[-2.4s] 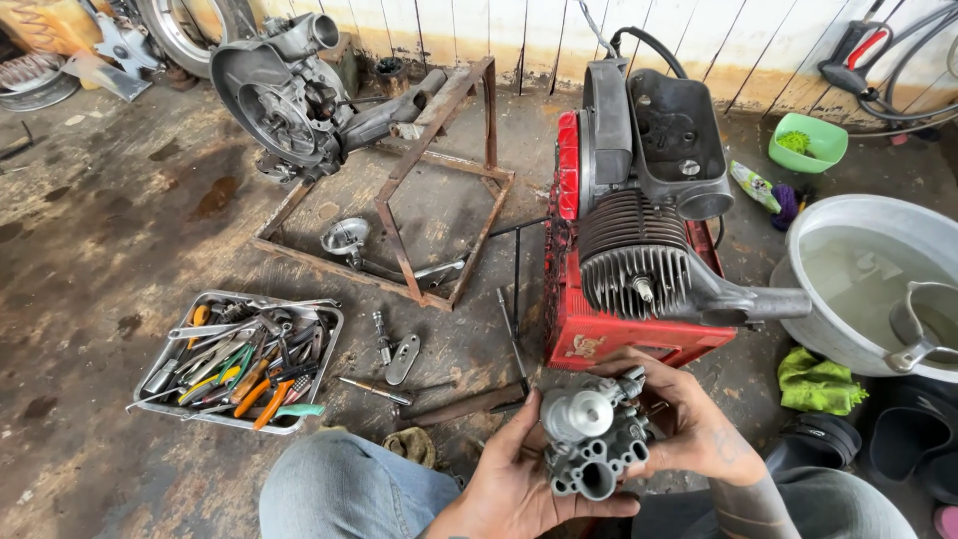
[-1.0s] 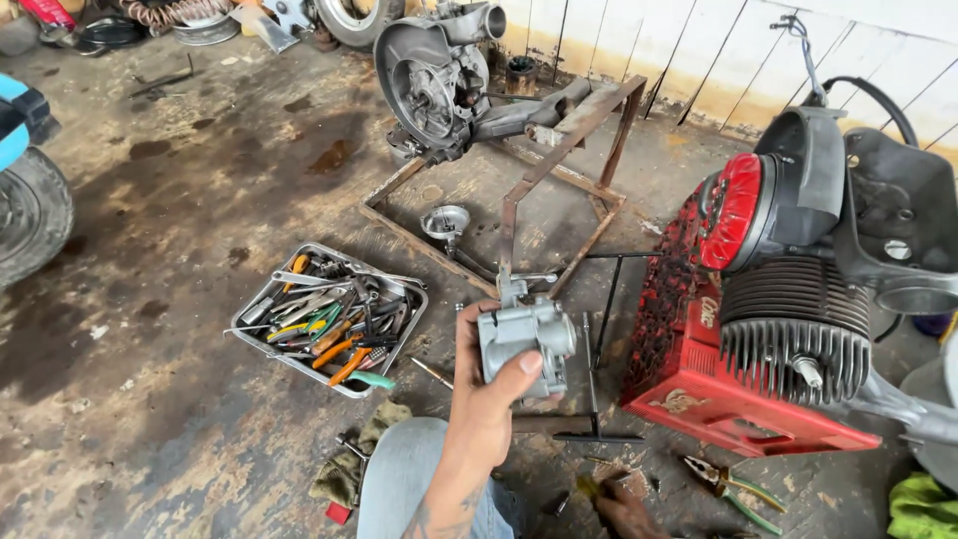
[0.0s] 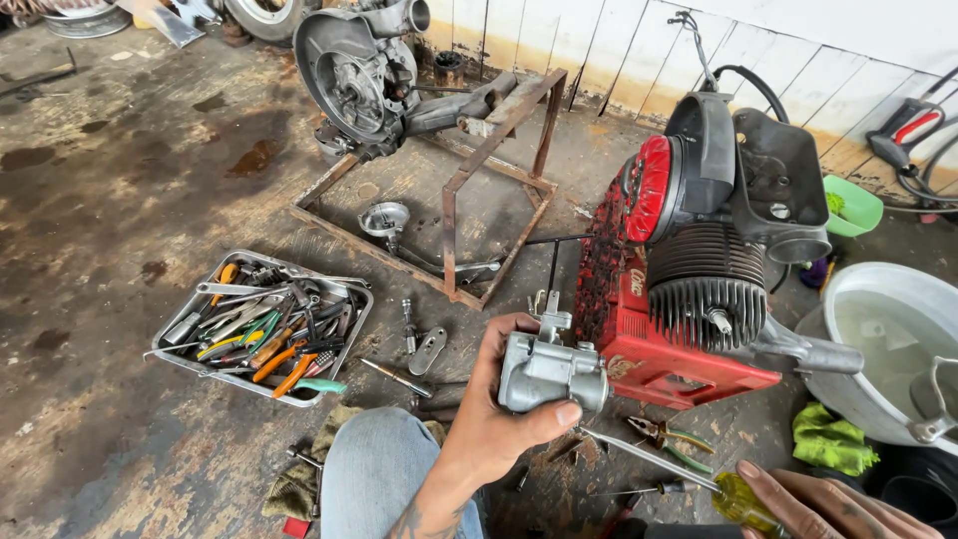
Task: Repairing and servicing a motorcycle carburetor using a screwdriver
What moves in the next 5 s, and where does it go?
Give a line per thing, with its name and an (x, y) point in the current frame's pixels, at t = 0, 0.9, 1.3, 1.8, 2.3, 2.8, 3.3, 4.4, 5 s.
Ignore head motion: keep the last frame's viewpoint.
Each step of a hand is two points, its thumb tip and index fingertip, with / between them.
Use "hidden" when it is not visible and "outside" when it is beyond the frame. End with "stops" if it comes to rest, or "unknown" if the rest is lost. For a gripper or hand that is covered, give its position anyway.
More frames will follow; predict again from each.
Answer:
grey metal carburetor: (551, 371) (582, 393) (600, 410) (608, 410) (607, 412) (608, 414) (614, 423) stops
yellow-handled flathead screwdriver: (700, 481) (735, 520) outside outside outside outside outside outside outside
left hand: (574, 418)/(541, 328) (603, 441)/(577, 356) (619, 456)/(596, 375) (630, 458)/(602, 377) (627, 454)/(602, 379) (626, 459)/(599, 379) (633, 462)/(610, 387) (635, 458)/(621, 396) (636, 447)/(616, 389)
right hand: (751, 538)/(744, 469) outside/(774, 509) outside/(790, 518) outside outside outside outside outside outside

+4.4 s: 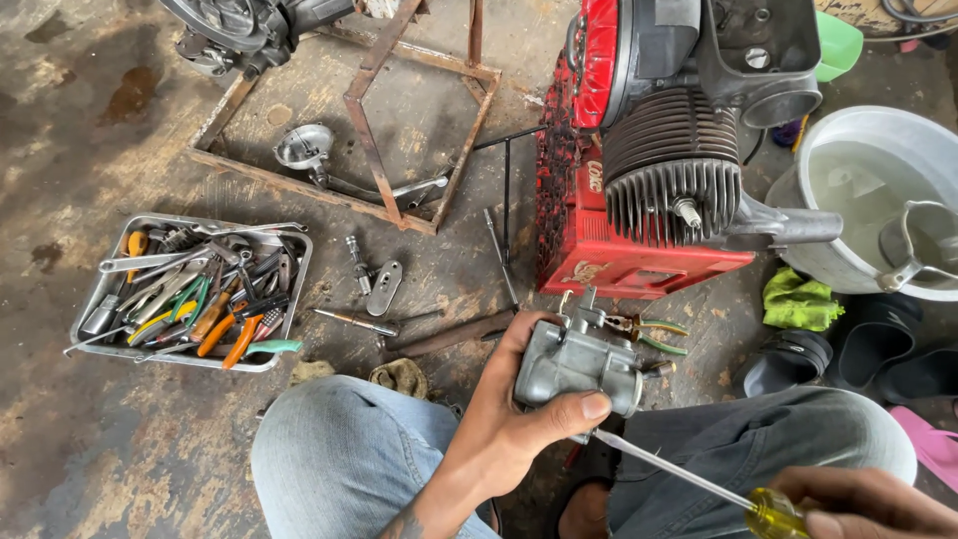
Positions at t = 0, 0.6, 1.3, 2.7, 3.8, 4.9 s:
yellow-handled flathead screwdriver: (728, 496) (737, 477) (732, 468) (722, 467) (721, 468) (719, 458)
left hand: (598, 412)/(579, 336) (598, 398)/(573, 328) (594, 391)/(571, 330) (588, 379)/(574, 328) (594, 386)/(569, 326) (596, 383)/(577, 329)
right hand: (805, 521)/(769, 508) (787, 521)/(798, 470) (790, 525)/(801, 473) (788, 523)/(790, 459) (788, 519)/(784, 456) (797, 514)/(775, 464)

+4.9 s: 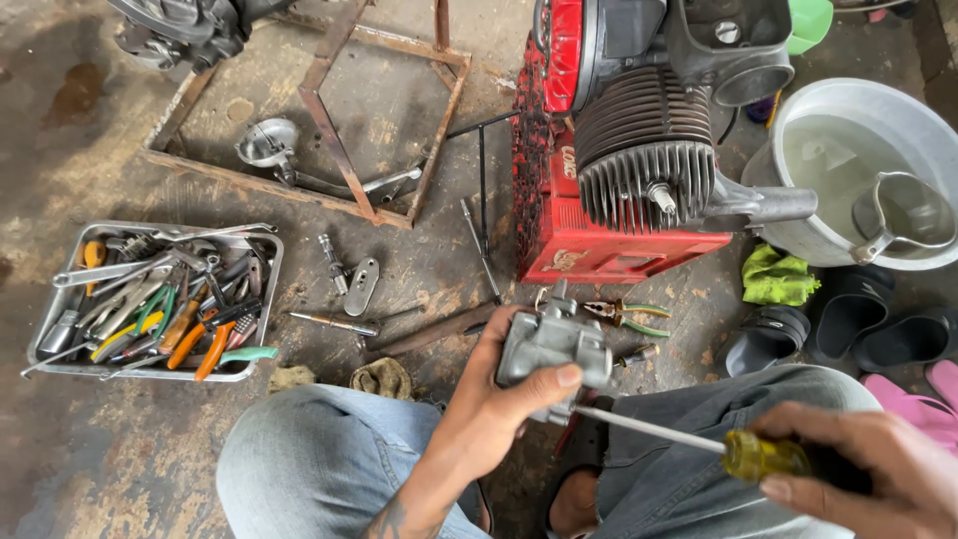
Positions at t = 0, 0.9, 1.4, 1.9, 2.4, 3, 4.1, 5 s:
grey metal carburetor: (555, 355) (461, 327) (476, 324) (483, 304) (491, 320) (590, 388) (533, 359) (593, 404)
yellow-handled flathead screwdriver: (700, 443) (525, 376) (547, 403) (569, 432) stops
left hand: (570, 380)/(551, 322) (418, 378)/(477, 282) (421, 365)/(506, 295) (463, 343)/(442, 269) (532, 381)/(443, 307) (610, 440)/(561, 375) (469, 344)/(554, 333) (550, 411)/(565, 338)
right hand: (778, 494)/(755, 444) (560, 355)/(557, 337) unknown

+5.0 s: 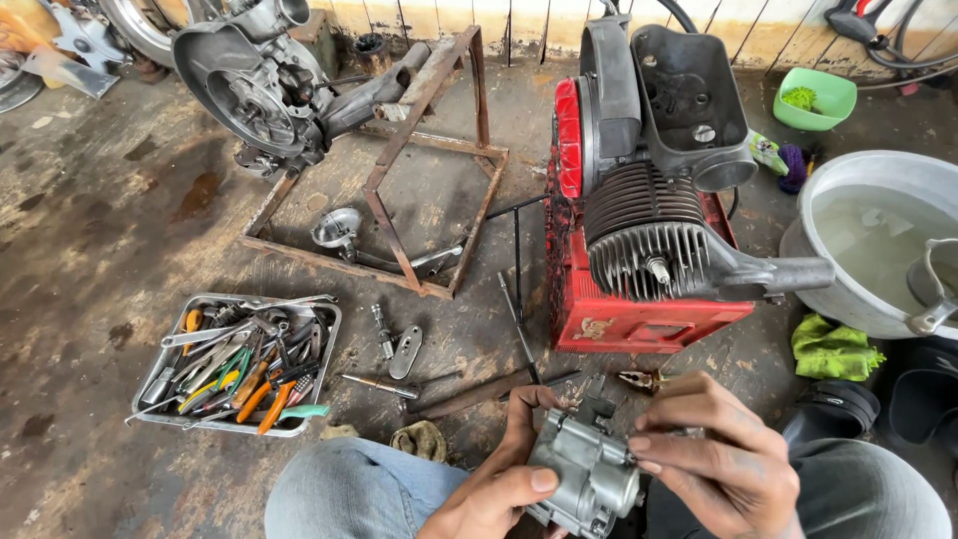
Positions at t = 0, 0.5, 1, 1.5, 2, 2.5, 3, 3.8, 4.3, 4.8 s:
grey metal carburetor: (584, 470) (584, 463) (578, 443) (577, 438) (574, 433) (571, 434) (571, 434) (499, 404) (446, 398) (424, 415)
yellow-handled flathead screwdriver: (558, 495) (558, 495) (558, 495) (558, 495) (558, 495) (558, 495) (558, 495) (558, 495) (588, 478) (620, 460)
left hand: (539, 473)/(565, 406) (549, 476)/(559, 407) (577, 489)/(529, 401) (591, 481)/(537, 406) (585, 478)/(525, 400) (588, 475)/(533, 407) (584, 477)/(532, 407) (471, 415)/(477, 336) (436, 409)/(438, 331) (435, 441)/(419, 330)
right hand: (638, 464)/(634, 446) (638, 449)/(639, 433) (635, 441)/(639, 438) (635, 424)/(635, 434) (637, 436)/(636, 428) (637, 437)/(635, 429) (636, 432)/(640, 434) (563, 485)/(562, 470) (560, 485)/(548, 464) (680, 476)/(651, 428)

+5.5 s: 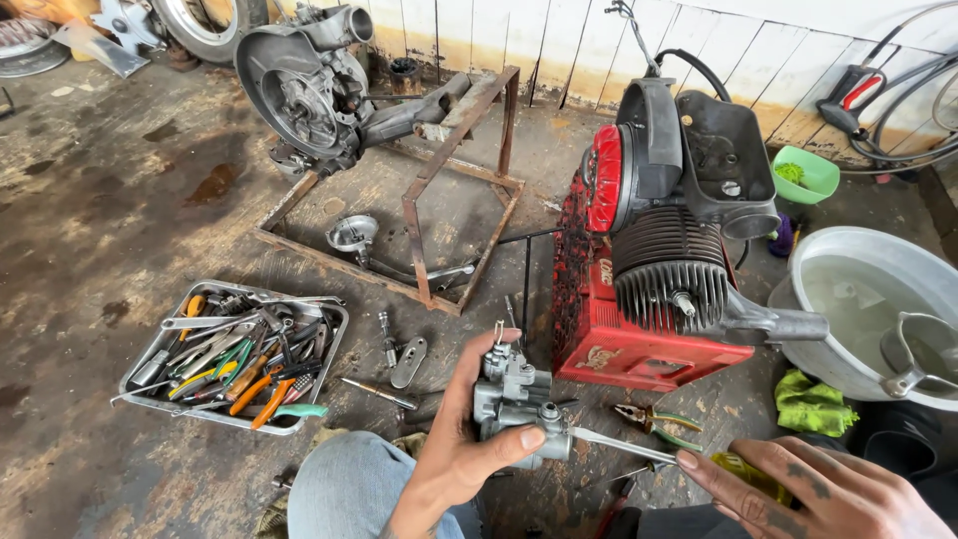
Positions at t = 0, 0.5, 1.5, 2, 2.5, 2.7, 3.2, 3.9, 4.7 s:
grey metal carburetor: (519, 410) (536, 421) (555, 435) (558, 436) (551, 427) stops
yellow-handled flathead screwdriver: (689, 463) (708, 490) (732, 515) (736, 514) (727, 493) (730, 496) (729, 500) (728, 508) (725, 522)
left hand: (541, 442)/(515, 336) (561, 459)/(537, 349) (577, 472)/(560, 365) (578, 470)/(561, 364) (572, 460)/(550, 355) (575, 464)/(553, 359) (575, 465)/(557, 361) (575, 463)/(559, 356) (572, 473)/(559, 358)
right hand: (743, 503)/(694, 462) outside/(711, 487) outside/(765, 504) outside/(765, 498) outside/(765, 507) outside/(761, 509) (771, 526)/(756, 533) (783, 521)/(762, 514) (784, 525)/(760, 536)

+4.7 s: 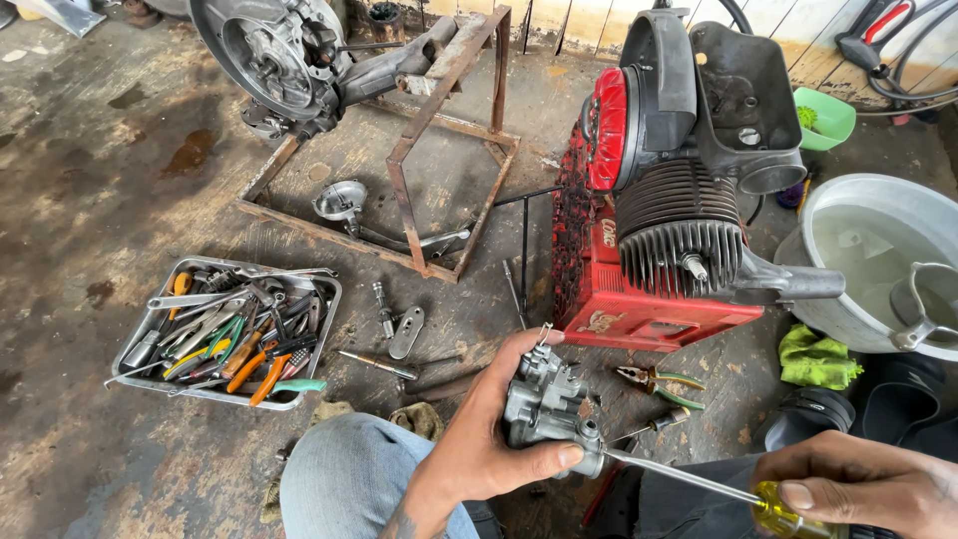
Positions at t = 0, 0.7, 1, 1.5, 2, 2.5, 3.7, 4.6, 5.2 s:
yellow-handled flathead screwdriver: (728, 491) (719, 476) (722, 473) (724, 484) (725, 488) (730, 495) (734, 479) (728, 475) (719, 465)
left hand: (573, 459)/(557, 337) (570, 448)/(549, 329) (568, 448)/(548, 329) (569, 453)/(553, 333) (569, 454)/(552, 331) (572, 455)/(557, 332) (574, 455)/(553, 334) (573, 450)/(552, 332) (566, 440)/(545, 330)
right hand: (788, 493)/(762, 502) (774, 529)/(768, 498) (774, 525)/(755, 496) (782, 520)/(769, 521) (787, 512)/(777, 532) (794, 538)/(758, 502) (788, 528)/(788, 486) (781, 535)/(780, 478) (772, 530)/(780, 471)

